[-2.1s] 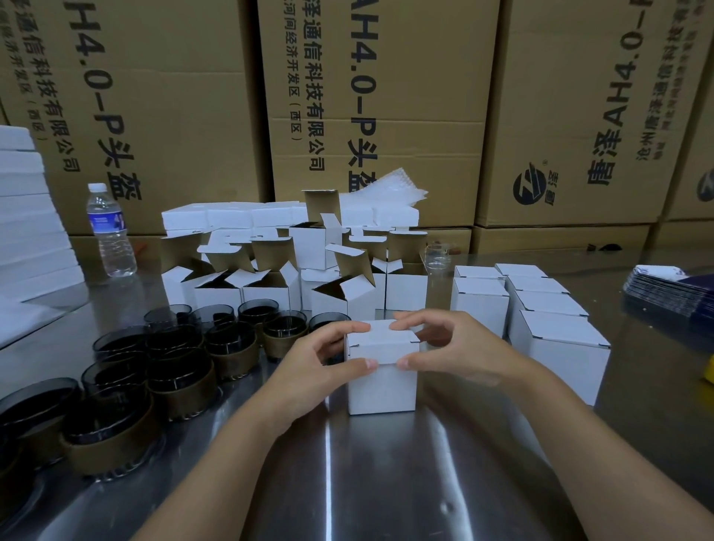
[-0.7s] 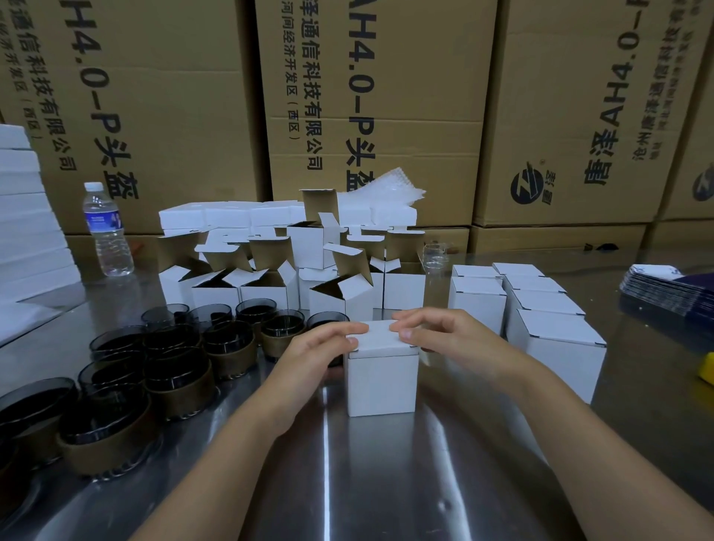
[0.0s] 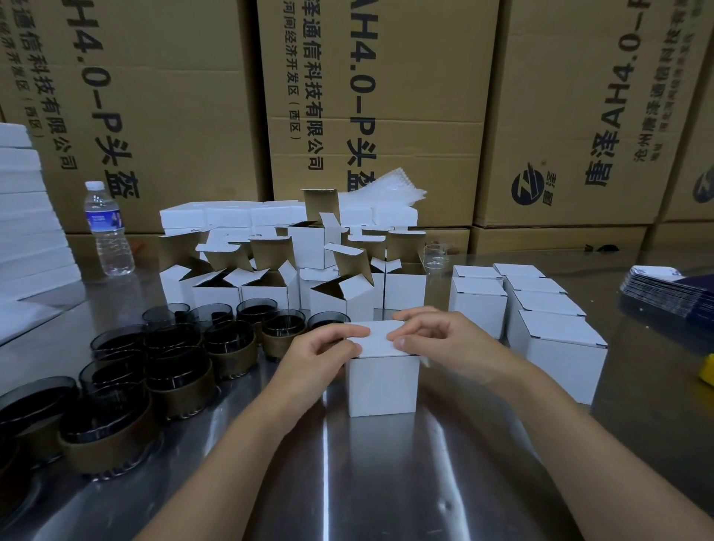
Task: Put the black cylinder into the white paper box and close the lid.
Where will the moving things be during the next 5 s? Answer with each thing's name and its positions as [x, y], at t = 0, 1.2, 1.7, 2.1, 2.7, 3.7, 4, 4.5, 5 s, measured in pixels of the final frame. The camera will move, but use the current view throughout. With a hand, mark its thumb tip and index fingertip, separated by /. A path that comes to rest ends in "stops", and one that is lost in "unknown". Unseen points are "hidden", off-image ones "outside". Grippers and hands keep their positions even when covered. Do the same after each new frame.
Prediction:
white paper box: [383, 374] [402, 352] [472, 327] [477, 323] stops
white paper box: [405, 284] [405, 284] [405, 284] [405, 284] [403, 284] [387, 328] [370, 352] [367, 368] [366, 373]
left hand: [358, 341]/[373, 331] [346, 326]/[359, 313] [350, 333]/[370, 332] [368, 341]/[381, 354] [376, 351]/[383, 373] [377, 342]/[361, 302] [369, 333]/[354, 288] [363, 337]/[360, 302] [363, 329]/[368, 315]
right hand: [388, 340]/[385, 343] [376, 337]/[394, 322] [458, 304]/[451, 302] [428, 296]/[425, 277] [401, 309]/[402, 301] [394, 326]/[393, 329] [380, 360]/[380, 359] [377, 335]/[371, 321] [380, 325]/[379, 321]

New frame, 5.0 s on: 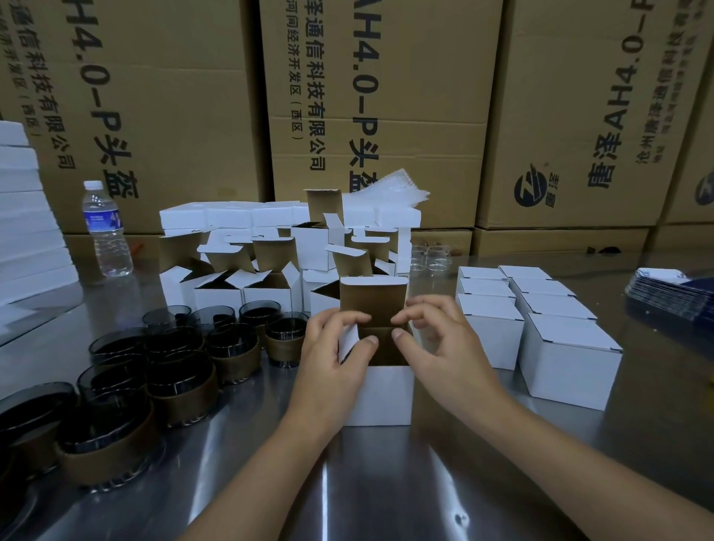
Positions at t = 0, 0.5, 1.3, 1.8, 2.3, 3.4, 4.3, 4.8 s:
white paper box: [377, 379] [384, 375] [397, 377] [399, 375] [401, 377] [400, 384] [397, 386] [406, 387]
left hand: [372, 333]/[377, 318] [320, 336]/[344, 318] [368, 333]/[362, 308] [410, 383]/[361, 312] [412, 386]/[365, 312] [414, 400]/[372, 316] [414, 404]/[372, 328] [424, 408]/[386, 329]
right hand: [389, 329]/[389, 325] [417, 313]/[393, 306] [446, 324]/[421, 309] [435, 323]/[416, 327] [436, 331]/[403, 304] [432, 334]/[397, 324] [424, 336]/[400, 338] [367, 305]/[339, 300]

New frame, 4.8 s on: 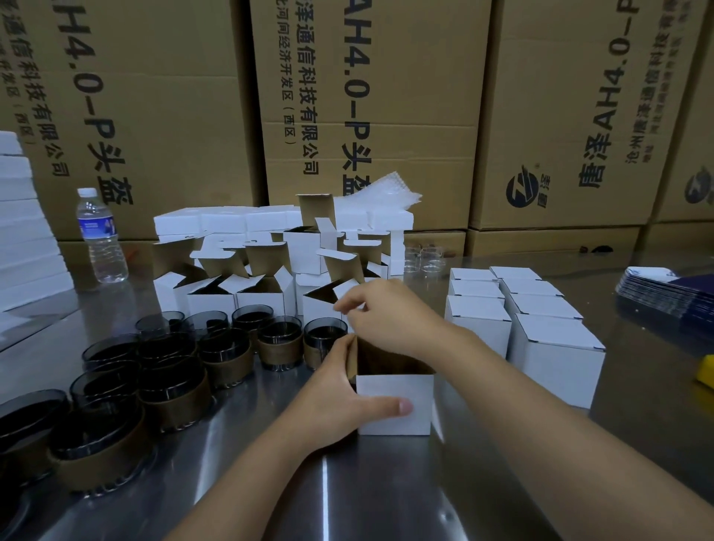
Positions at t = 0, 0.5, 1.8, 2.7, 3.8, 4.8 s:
black cylindrical cup with brown band: [325, 340] [316, 346] [321, 347] [389, 305] [392, 323] [379, 357]
left hand: [410, 409]/[375, 332] [410, 406]/[385, 346] [411, 407]/[392, 355] [410, 401]/[371, 332] stops
right hand: [356, 308]/[329, 304] [316, 345]/[306, 340] [325, 340]/[327, 339] [384, 322]/[395, 323] [393, 305]/[397, 319] [384, 355]/[387, 357]

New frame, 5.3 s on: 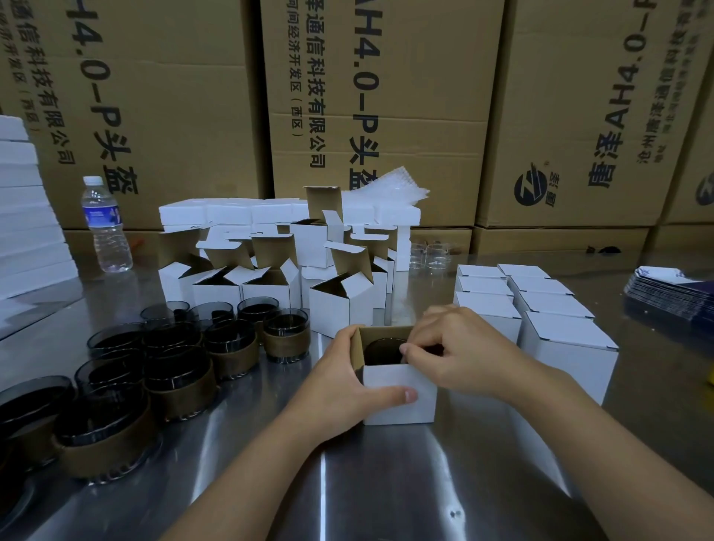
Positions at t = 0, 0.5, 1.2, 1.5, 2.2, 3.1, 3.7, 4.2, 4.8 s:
left hand: [418, 396]/[375, 325] [348, 306]/[358, 310] [359, 337]/[365, 330] [366, 343]/[367, 333] [360, 339]/[369, 332] [359, 333]/[370, 330] [354, 335]/[368, 326] [356, 322]/[370, 322] [367, 345]/[369, 327]
right hand: [400, 342]/[413, 364] [448, 286]/[426, 286] [433, 349]/[434, 340] [424, 342]/[426, 339] [407, 348]/[396, 339] [419, 346]/[407, 334] [386, 380]/[375, 340] [386, 351]/[372, 324] [383, 361]/[372, 345]

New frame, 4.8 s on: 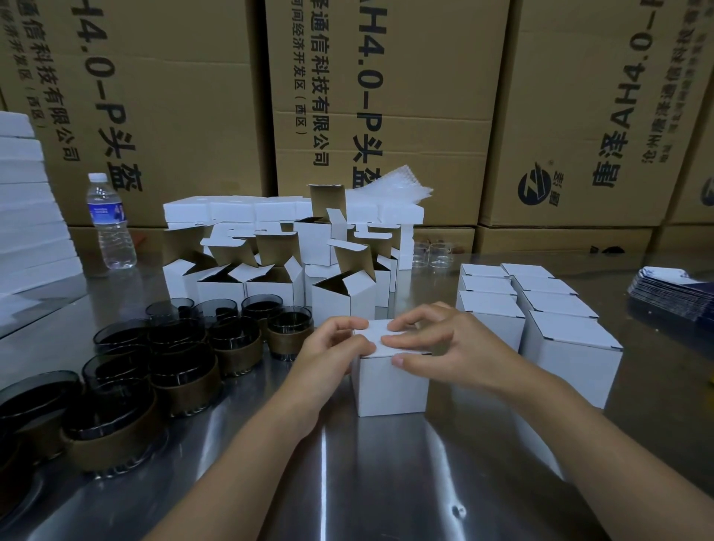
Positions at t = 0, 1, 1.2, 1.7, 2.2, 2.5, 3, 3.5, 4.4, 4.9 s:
white paper box: [392, 371] [466, 266] [519, 257] [530, 269] stops
white paper box: [345, 299] [345, 299] [345, 299] [345, 299] [339, 304] [355, 308] [371, 316] [375, 357] stops
left hand: [371, 343]/[373, 325] [348, 328]/[353, 323] [360, 336]/[364, 333] [367, 347]/[375, 344] [366, 352]/[372, 347] [366, 359]/[379, 357] [363, 348]/[352, 323] [380, 337]/[335, 295] [363, 328]/[341, 298] [346, 334]/[347, 297]
right hand: [387, 359]/[377, 342] [449, 252]/[480, 239] [498, 244]/[529, 233] [462, 235]/[482, 234] [355, 334]/[320, 280] [369, 320]/[351, 279] [377, 301]/[378, 295] [378, 342]/[375, 348] [377, 339]/[366, 339] [387, 334]/[376, 322]

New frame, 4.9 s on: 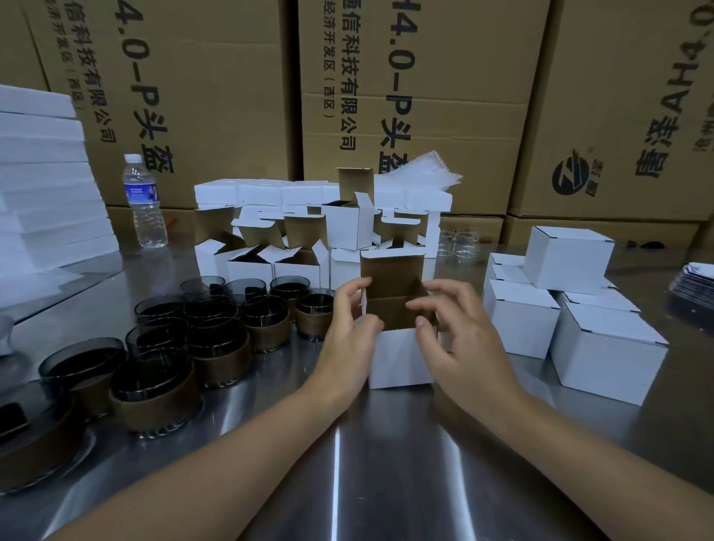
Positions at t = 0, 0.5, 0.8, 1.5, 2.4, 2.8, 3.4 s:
white paper box: [399, 344] [405, 345] [405, 345] [406, 349] [408, 358] stops
left hand: [375, 316]/[378, 280] [340, 314]/[368, 288] [345, 310]/[367, 275] [409, 341]/[368, 279] [353, 309]/[387, 273] [362, 310]/[396, 277] [423, 369]/[389, 284]
right hand: [417, 318]/[406, 306] [446, 303]/[437, 298] [451, 304]/[433, 299] [438, 308]/[433, 313] [437, 312]/[419, 292] [435, 311]/[416, 291] [435, 309]/[414, 310]

